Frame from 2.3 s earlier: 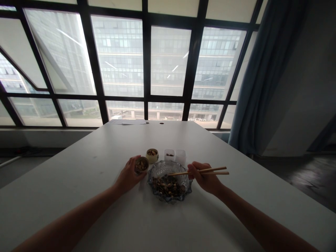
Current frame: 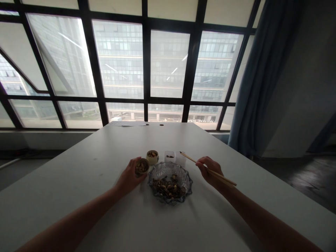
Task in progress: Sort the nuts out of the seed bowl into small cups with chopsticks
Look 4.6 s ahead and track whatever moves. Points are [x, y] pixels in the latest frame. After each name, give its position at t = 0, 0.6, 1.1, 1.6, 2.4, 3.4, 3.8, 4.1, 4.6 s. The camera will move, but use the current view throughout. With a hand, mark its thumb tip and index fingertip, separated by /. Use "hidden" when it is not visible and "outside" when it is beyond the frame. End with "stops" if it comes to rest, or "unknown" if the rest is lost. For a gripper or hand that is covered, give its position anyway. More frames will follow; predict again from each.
pair of wooden chopsticks: [208, 169] [201, 176] [203, 175] [206, 175] [195, 180] [195, 177] [209, 170] [208, 170] [208, 168]
right hand: [196, 163]/[198, 167] [187, 170]/[195, 181] [190, 167]/[196, 180] [192, 167]/[197, 181] [184, 173]/[188, 184] [183, 171]/[184, 182] [197, 163]/[199, 177] [197, 160]/[198, 173] [196, 160]/[197, 172]

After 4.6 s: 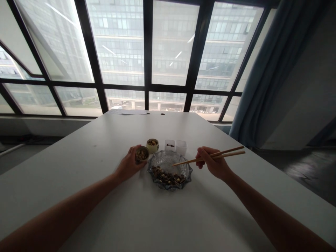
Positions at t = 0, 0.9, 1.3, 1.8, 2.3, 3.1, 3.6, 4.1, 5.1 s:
pair of wooden chopsticks: [209, 157] [203, 167] [205, 161] [201, 161] [200, 163] [201, 159] [204, 153] [204, 153] [193, 168]
right hand: [197, 149]/[197, 160] [187, 163]/[191, 176] [194, 152]/[193, 164] [192, 152]/[191, 164] [190, 156]/[191, 167] [198, 147]/[195, 159] [204, 142]/[200, 153] [197, 145]/[192, 149] [184, 160]/[183, 171]

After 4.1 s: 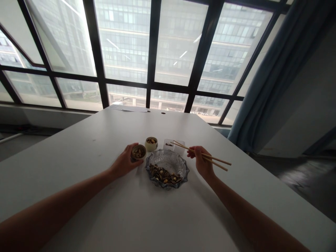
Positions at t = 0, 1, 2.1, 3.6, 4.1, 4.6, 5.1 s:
pair of wooden chopsticks: [202, 155] [190, 168] [192, 167] [202, 180] [197, 157] [193, 166] [188, 170]
right hand: [196, 146]/[190, 150] [182, 160]/[180, 171] [185, 159]/[182, 170] [185, 172]/[186, 175] [187, 151]/[186, 153] [182, 159]/[182, 166] [175, 165]/[177, 174]

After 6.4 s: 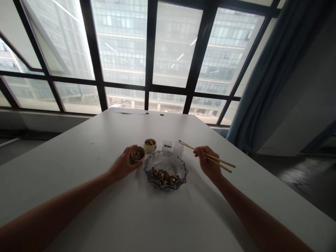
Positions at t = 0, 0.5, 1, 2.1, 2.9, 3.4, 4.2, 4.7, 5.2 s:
pair of wooden chopsticks: [206, 155] [206, 154] [185, 168] [186, 171] [190, 168] [214, 150] [206, 154] [206, 155] [203, 156]
right hand: [197, 147]/[196, 152] [197, 146]/[195, 152] [174, 163]/[174, 172] [175, 166]/[175, 175] [180, 161]/[179, 170] [211, 141]/[204, 146] [198, 147]/[196, 153] [197, 147]/[195, 154] [194, 149]/[194, 154]

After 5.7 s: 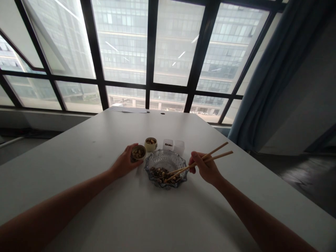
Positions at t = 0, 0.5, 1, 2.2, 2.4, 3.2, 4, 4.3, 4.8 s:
pair of wooden chopsticks: [200, 163] [198, 164] [198, 167] [212, 156] [214, 163] [204, 154] [204, 155] [183, 139] [198, 137]
right hand: [193, 151]/[190, 166] [189, 157]/[188, 169] [185, 161]/[189, 173] [199, 146]/[196, 157] [196, 155]/[197, 167] [201, 144]/[199, 154] [200, 145]/[194, 154] [175, 131]/[172, 141] [190, 131]/[185, 142]

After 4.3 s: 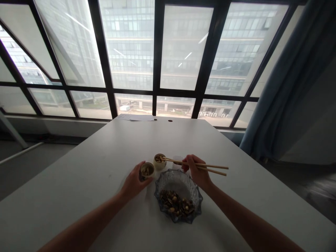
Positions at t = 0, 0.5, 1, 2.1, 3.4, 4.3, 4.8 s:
pair of wooden chopsticks: [195, 165] [213, 165] [212, 186] [209, 204] [206, 203] [200, 181] [202, 187]
right hand: [187, 156]/[183, 164] [204, 156]/[198, 166] [199, 181]/[202, 193] [194, 201]/[197, 207] [193, 197]/[195, 207] [185, 180]/[188, 188] [186, 187]/[187, 194]

